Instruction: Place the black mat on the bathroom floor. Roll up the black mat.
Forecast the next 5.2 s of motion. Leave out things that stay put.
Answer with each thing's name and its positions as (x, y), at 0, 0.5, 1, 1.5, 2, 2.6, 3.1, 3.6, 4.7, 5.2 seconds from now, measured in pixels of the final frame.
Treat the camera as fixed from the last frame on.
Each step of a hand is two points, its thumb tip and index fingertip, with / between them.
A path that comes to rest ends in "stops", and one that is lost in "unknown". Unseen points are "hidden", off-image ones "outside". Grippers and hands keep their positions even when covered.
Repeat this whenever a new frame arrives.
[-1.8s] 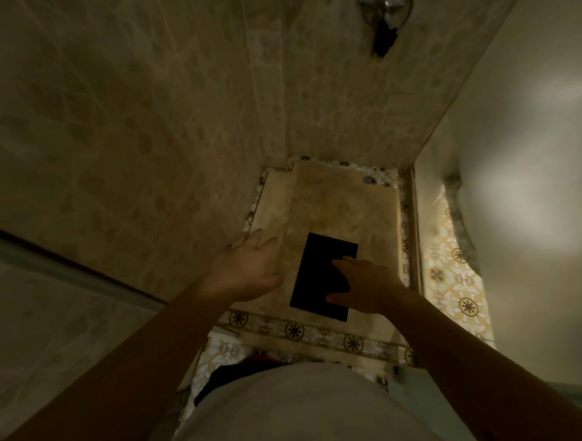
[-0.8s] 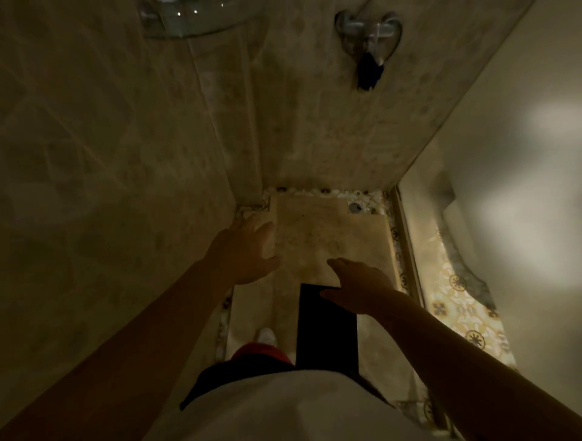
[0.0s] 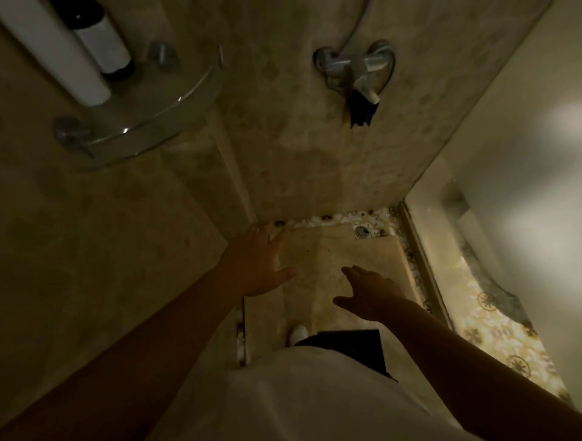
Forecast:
black rubber mat: (355, 348) (355, 348) (355, 348) (355, 348) (355, 348) (355, 348) (355, 348) (355, 348) (346, 394) (346, 397)
left hand: (297, 268)/(287, 224) (358, 198)/(365, 167) (401, 187)/(431, 174) (466, 232)/(509, 237) (497, 316)/(542, 358) (502, 356)/(525, 413) (453, 336)/(474, 382) (406, 366)/(414, 399) (370, 337)/(371, 345) (369, 342)/(365, 349)
right hand: (331, 299)/(342, 264) (356, 243)/(376, 224) (384, 226)/(412, 233) (432, 268)/(449, 289) (437, 327)/(447, 363) (417, 327)/(399, 338) (385, 338)/(374, 354) (361, 345)/(353, 361) (345, 341)/(344, 348) (344, 348)/(337, 351)

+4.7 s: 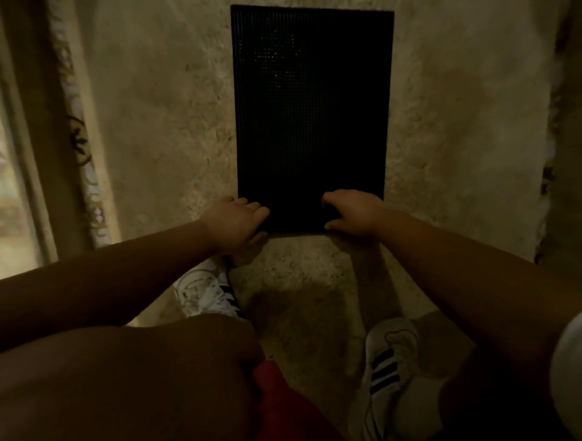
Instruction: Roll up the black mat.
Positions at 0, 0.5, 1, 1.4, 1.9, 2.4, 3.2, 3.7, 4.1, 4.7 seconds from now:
black rubber mat: (312, 123) (311, 119) (310, 119) (311, 114) (311, 113) (311, 111) (312, 107) (311, 100) (313, 113) (313, 113)
left hand: (265, 235)/(262, 216) (267, 225)/(279, 208) (266, 214)/(274, 201) (270, 204)/(278, 189) (273, 204)/(274, 189) (278, 198)/(276, 185) (268, 194)/(283, 168) (270, 181)/(276, 166) (268, 182)/(271, 164) (265, 183)/(277, 159)
right hand: (325, 228)/(327, 211) (328, 210)/(346, 207) (338, 222)/(339, 198) (338, 207)/(344, 198) (338, 203)/(340, 196) (336, 197)/(342, 184) (345, 200)/(345, 171) (347, 182)/(347, 169) (340, 188)/(341, 175) (340, 189)/(347, 179)

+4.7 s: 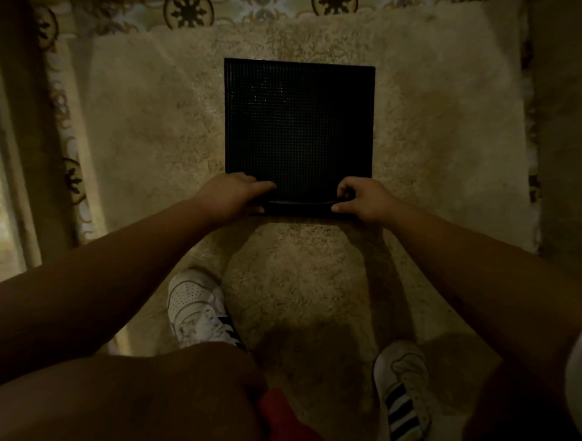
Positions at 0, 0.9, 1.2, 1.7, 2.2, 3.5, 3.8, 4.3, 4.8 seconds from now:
black rubber mat: (299, 140) (300, 133) (299, 131) (299, 142) (299, 146) (298, 141) (299, 138) (296, 158) (296, 151)
left hand: (258, 209)/(269, 185) (266, 201)/(283, 167) (259, 192)/(281, 164) (259, 197)/(277, 172) (271, 200)/(278, 174) (264, 187)/(272, 160) (263, 178)/(272, 154) (263, 203)/(268, 173) (271, 189)/(268, 161)
right hand: (332, 210)/(338, 200) (333, 206)/(327, 178) (331, 202)/(330, 178) (328, 205)/(325, 182) (329, 205)/(329, 186) (345, 196)/(340, 169) (336, 194)/(337, 167) (336, 204)/(338, 182) (332, 197)/(336, 173)

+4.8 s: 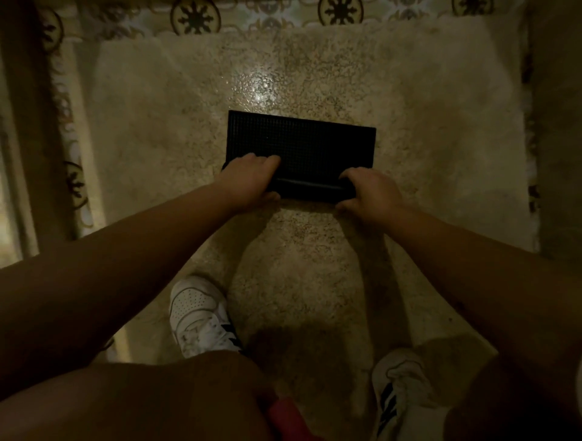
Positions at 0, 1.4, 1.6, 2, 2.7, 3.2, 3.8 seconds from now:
black rubber mat: (301, 159) (289, 170) (289, 168) (287, 171) (295, 180) (295, 192) (291, 173)
left hand: (276, 197)/(273, 168) (259, 198)/(270, 169) (258, 189)/(269, 159) (258, 200)/(262, 158) (260, 191)/(254, 163) (259, 201)/(256, 176) (244, 181)/(241, 153)
right hand: (336, 205)/(341, 181) (327, 200)/(325, 155) (328, 194)/(328, 158) (341, 196)/(341, 161) (333, 209)/(334, 167) (338, 204)/(337, 177) (337, 176)/(347, 155)

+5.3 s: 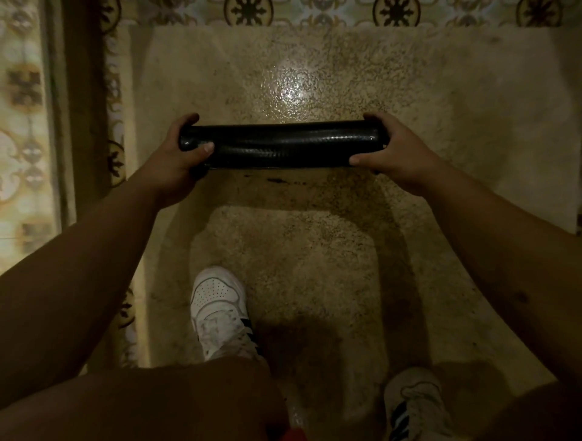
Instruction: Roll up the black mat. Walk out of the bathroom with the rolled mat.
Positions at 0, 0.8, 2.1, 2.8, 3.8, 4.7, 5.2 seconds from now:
black rubber mat: (285, 145) (287, 127) hidden hidden hidden hidden hidden
left hand: (212, 148)/(202, 119) (193, 123)/(193, 100) unknown
right hand: (350, 160)/(362, 116) (373, 143)/(369, 125) unknown

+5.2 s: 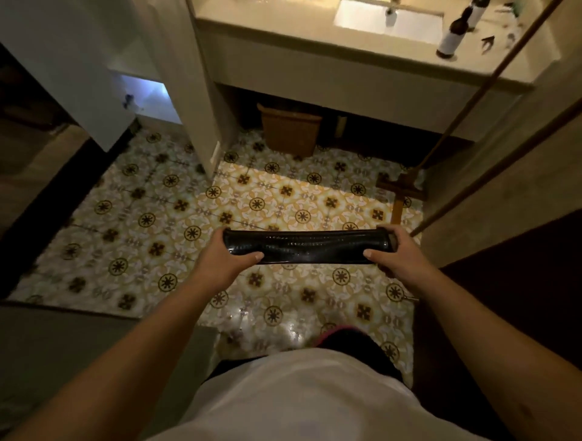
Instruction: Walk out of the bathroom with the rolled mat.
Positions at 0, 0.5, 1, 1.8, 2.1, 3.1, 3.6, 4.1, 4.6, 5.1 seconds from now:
black rubber mat: (309, 246) (280, 164) (205, 142) (84, 121) (49, 112) (1, 50) (31, 18) (41, 1) (53, 1) (79, 6)
left hand: (261, 253)/(232, 226) (245, 180)/(210, 174) (183, 160)/(141, 170) (68, 138)/(27, 162) (36, 133)/outside outside outside outside outside (44, 6)/outside
right hand: (363, 252)/(376, 228) (315, 149)/(322, 138) (232, 123)/(235, 106) (107, 97)/(102, 87) (69, 85)/(60, 75) (41, 46)/(47, 32) (67, 25)/(81, 10) (62, 8)/outside (73, 9)/(91, 1) (106, 16)/(118, 7)

